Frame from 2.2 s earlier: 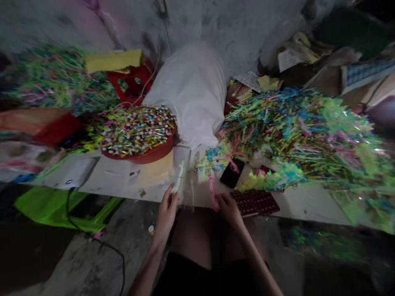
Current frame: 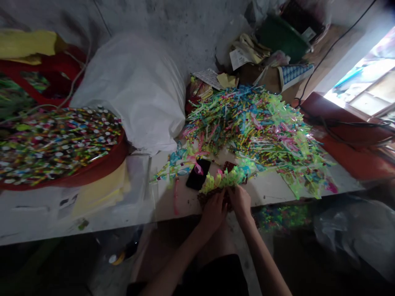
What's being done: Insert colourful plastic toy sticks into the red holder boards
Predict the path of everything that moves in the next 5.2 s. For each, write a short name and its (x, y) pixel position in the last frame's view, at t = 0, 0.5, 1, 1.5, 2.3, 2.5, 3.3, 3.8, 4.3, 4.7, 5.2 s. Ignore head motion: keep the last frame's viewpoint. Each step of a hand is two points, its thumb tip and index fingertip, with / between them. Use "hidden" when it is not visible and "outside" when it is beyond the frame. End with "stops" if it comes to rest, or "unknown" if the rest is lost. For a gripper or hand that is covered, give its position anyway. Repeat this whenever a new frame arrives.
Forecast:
pink toy stick: (177, 197) (175, 191) (160, 238) (211, 214) (236, 194) (234, 191) hidden hidden hidden hidden hidden
yellow-green toy stick: hidden hidden hidden hidden hidden hidden hidden (164, 179) (147, 233) (209, 216) (241, 192)
left hand: (225, 203)/(226, 190) (178, 198)/(175, 196) (153, 242)/(163, 235) (201, 221)/(205, 202) (220, 199)/(221, 193) (222, 197)/(220, 194) (207, 198)/(208, 199) (171, 182)/(171, 188) (119, 237)/(126, 233) (197, 240)/(201, 221) (206, 224)/(209, 211)
right hand: (229, 186)/(228, 189) (225, 201)/(224, 209) (177, 229)/(171, 222) (215, 214)/(209, 210) (228, 193)/(223, 194) (227, 192)/(224, 194) (227, 186)/(226, 192) (223, 200)/(221, 202) (172, 235)/(165, 218) (204, 221)/(201, 222) (222, 194)/(221, 193)

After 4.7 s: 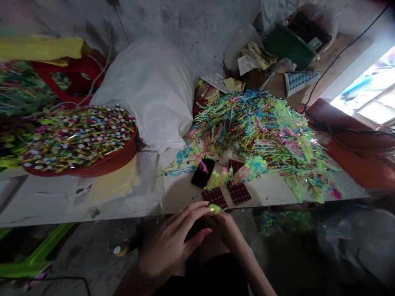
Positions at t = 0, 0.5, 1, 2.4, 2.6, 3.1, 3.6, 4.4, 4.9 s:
yellow-green toy stick: (214, 210) (244, 190) (234, 185) hidden hidden hidden hidden hidden hidden
blue toy stick: hidden (181, 170) (181, 170) (178, 174) (171, 177) (235, 204) (233, 197) hidden hidden
clear plastic bag: hidden hidden hidden hidden hidden (146, 214) (146, 214) (138, 202) (139, 176)
left hand: (204, 228)/(208, 212) (209, 220)/(213, 208) (208, 221)/(213, 208) (164, 180)/(166, 179) (167, 194)/(166, 193) (209, 209)/(211, 203) (192, 208)/(196, 200) (157, 190)/(149, 180) (146, 162)/(143, 155)
right hand: (209, 215)/(205, 217) (226, 192)/(225, 191) (224, 188)/(223, 190) (221, 203)/(220, 201) (204, 214)/(203, 211) (213, 207)/(212, 208) (220, 195)/(218, 196) (219, 189)/(222, 197) (222, 203)/(222, 212)

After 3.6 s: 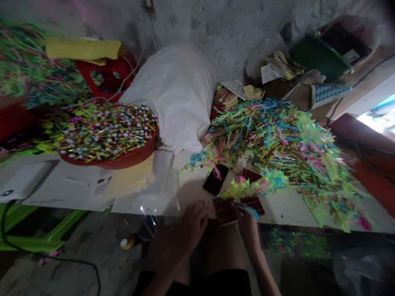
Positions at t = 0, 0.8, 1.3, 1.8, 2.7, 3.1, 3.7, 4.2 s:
pink toy stick with figure top: (217, 172) (217, 172) (217, 172) (216, 184) (215, 216) (248, 212) (239, 208) hidden
clear plastic bag: (159, 212) (153, 199) (155, 174) (159, 174) stops
left hand: (204, 214)/(209, 207) (170, 190)/(164, 179) (162, 161)/(160, 154) unknown
right hand: (235, 206)/(231, 205) (232, 198)/(234, 208) (235, 214)/(233, 223) (236, 224)/(231, 228) (209, 227)/(205, 220) (236, 207)/(233, 203) (232, 205)/(229, 201) (231, 200)/(229, 203)

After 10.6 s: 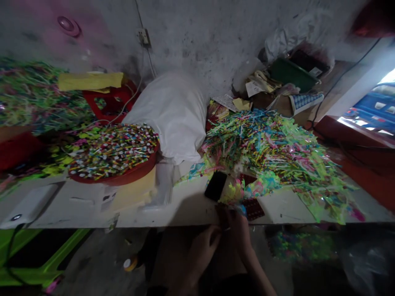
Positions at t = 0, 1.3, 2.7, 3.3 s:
right hand: (228, 209)/(226, 211) (230, 219)/(226, 224) (227, 236)/(224, 245) (228, 237)/(223, 243)

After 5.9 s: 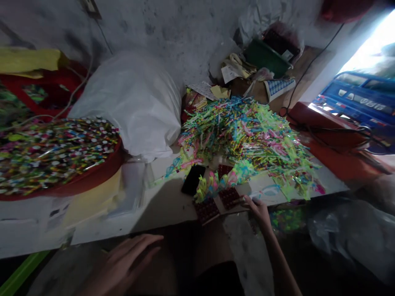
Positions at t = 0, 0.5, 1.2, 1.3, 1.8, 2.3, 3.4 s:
blue toy stick: (172, 169) (172, 169) (172, 169) (172, 169) (172, 169) (168, 173) (134, 178)
red holder board: (230, 198) (230, 198) (230, 198) (230, 198) (229, 200) (222, 201) (222, 202)
left hand: (154, 251)/(161, 239) (161, 249)/(167, 239) (167, 247)/(173, 240) (166, 241)/(172, 235) (175, 175)/(169, 165) (169, 183)/(166, 177) (134, 175)/(131, 175)

